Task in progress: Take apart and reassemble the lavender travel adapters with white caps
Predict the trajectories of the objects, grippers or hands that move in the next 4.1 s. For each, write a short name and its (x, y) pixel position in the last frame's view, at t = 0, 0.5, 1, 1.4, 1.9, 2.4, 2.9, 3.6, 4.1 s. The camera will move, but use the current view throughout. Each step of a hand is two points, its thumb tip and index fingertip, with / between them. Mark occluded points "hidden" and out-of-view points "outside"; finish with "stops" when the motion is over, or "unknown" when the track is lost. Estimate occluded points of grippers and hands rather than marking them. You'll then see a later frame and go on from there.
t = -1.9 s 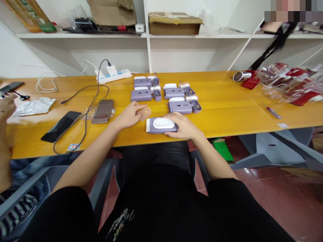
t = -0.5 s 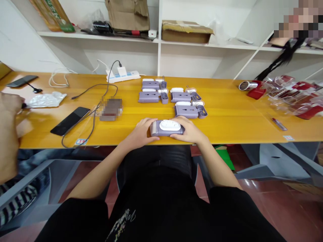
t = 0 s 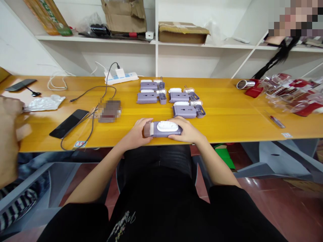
lavender case with white oval brush: (166, 129) (165, 131) (165, 131) (165, 130) (164, 131) (164, 131) (162, 131) (148, 121) (151, 131)
translucent end cap: (148, 130) (147, 132) (148, 132) (148, 131) (150, 132) (150, 132) (148, 133) (134, 123) (136, 132)
left hand: (152, 137)/(154, 120) (151, 141)/(157, 124) (152, 140)/(156, 124) (152, 139)/(156, 123) (156, 140)/(156, 119) (157, 141)/(157, 118) (155, 140)/(156, 120) (141, 129)/(140, 114) (141, 140)/(142, 122)
right hand: (168, 138)/(166, 123) (168, 140)/(165, 124) (167, 139)/(165, 124) (167, 139)/(165, 124) (167, 139)/(164, 125) (166, 140)/(163, 126) (165, 141)/(163, 121) (166, 132)/(161, 122) (169, 136)/(166, 132)

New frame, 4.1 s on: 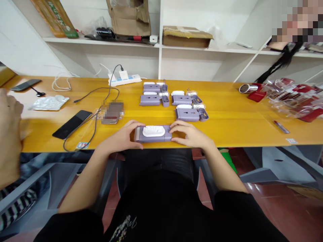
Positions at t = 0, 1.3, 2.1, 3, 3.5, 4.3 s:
small lavender end compartment: (166, 101) (165, 102) (166, 104) (156, 102) (153, 104) (163, 109)
small clear plastic lid: hidden hidden hidden hidden (165, 97) (173, 91)
left hand: (143, 142)/(145, 125) (146, 108)/(147, 98) (153, 106)/(155, 98) (157, 103)/(150, 94) (159, 108)/(160, 100) (162, 117)/(159, 109)
right hand: (172, 139)/(169, 135) (168, 104)/(166, 103) (168, 105)/(168, 105) (156, 106)/(158, 107) (159, 98)/(161, 98) (167, 96)/(167, 96)

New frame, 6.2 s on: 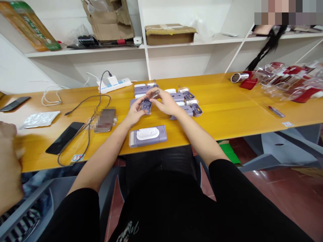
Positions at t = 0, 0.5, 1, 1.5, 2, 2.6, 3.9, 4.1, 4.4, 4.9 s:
small clear plastic lid: (153, 93) (154, 94) (152, 93) (151, 96) (152, 96) (153, 93) (150, 97) (149, 99) (147, 101) (150, 98)
right hand: (151, 100)/(146, 95) (150, 100)/(145, 94) (149, 100)/(145, 92) (150, 101)/(143, 95) (150, 101)/(144, 95) (150, 100)/(146, 92) (147, 102)/(141, 96) (147, 104)/(140, 98) (147, 105)/(140, 100) (150, 102)/(144, 98)

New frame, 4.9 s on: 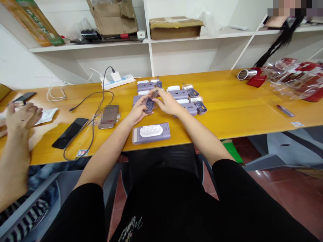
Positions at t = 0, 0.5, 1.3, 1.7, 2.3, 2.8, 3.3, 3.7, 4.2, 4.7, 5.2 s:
small lavender end compartment: (149, 106) (150, 106) (150, 107) (148, 107) (148, 107) (150, 107) (149, 107) (148, 107) (148, 105) (148, 97) (154, 89)
left hand: (149, 110)/(151, 96) (149, 110)/(151, 97) (152, 110)/(153, 97) (152, 108)/(152, 99) (150, 109)/(151, 98) (151, 110)/(152, 97) (152, 110)/(153, 98) (154, 108)/(154, 101) (149, 110)/(151, 97) (150, 103)/(148, 92) (152, 104)/(145, 90)
right hand: (154, 99)/(148, 95) (154, 99)/(148, 95) (153, 101)/(146, 97) (151, 103)/(145, 101) (150, 103)/(145, 98) (151, 101)/(147, 96) (150, 102)/(145, 97) (149, 104)/(143, 99) (150, 103)/(145, 96) (149, 104)/(148, 82) (151, 97)/(152, 82)

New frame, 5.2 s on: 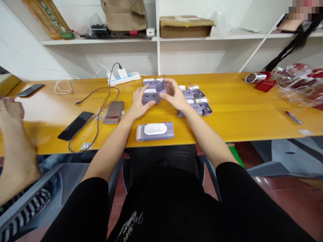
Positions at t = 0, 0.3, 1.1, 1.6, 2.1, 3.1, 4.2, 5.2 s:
lavender slotted case body: (150, 98) (147, 102) (144, 98) (152, 104) (152, 104) (151, 102) (152, 104) (153, 104)
small lavender end compartment: (161, 87) (170, 88) (173, 95) (167, 101) (167, 103) (167, 96) (163, 99) (163, 101)
left hand: (158, 103)/(151, 88) (149, 110)/(145, 100) (147, 106)/(140, 94) (154, 113)/(153, 98) (156, 111)/(154, 98) (155, 105)/(158, 96) (155, 110)/(158, 97) (156, 109)/(157, 94)
right hand: (158, 95)/(160, 80) (163, 95)/(167, 80) (171, 102)/(165, 87) (166, 108)/(159, 95) (165, 109)/(157, 98) (162, 96)/(160, 96) (158, 102)/(157, 98) (155, 108)/(153, 93)

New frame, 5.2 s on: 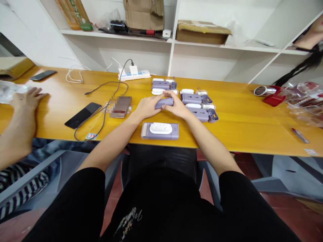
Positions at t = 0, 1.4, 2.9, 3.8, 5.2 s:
small lavender end compartment: (171, 101) (172, 110) (172, 110) hidden hidden
small white roller head: hidden (170, 97) (144, 102) (153, 103) (152, 101)
left hand: (162, 108)/(165, 95) (157, 101)/(157, 97) (149, 96)/(146, 100) (155, 107)/(154, 99) (155, 104)/(155, 95)
right hand: (162, 108)/(162, 93) (172, 95)/(171, 91) (165, 95)/(168, 93) (164, 108)/(162, 96) (163, 105)/(162, 95)

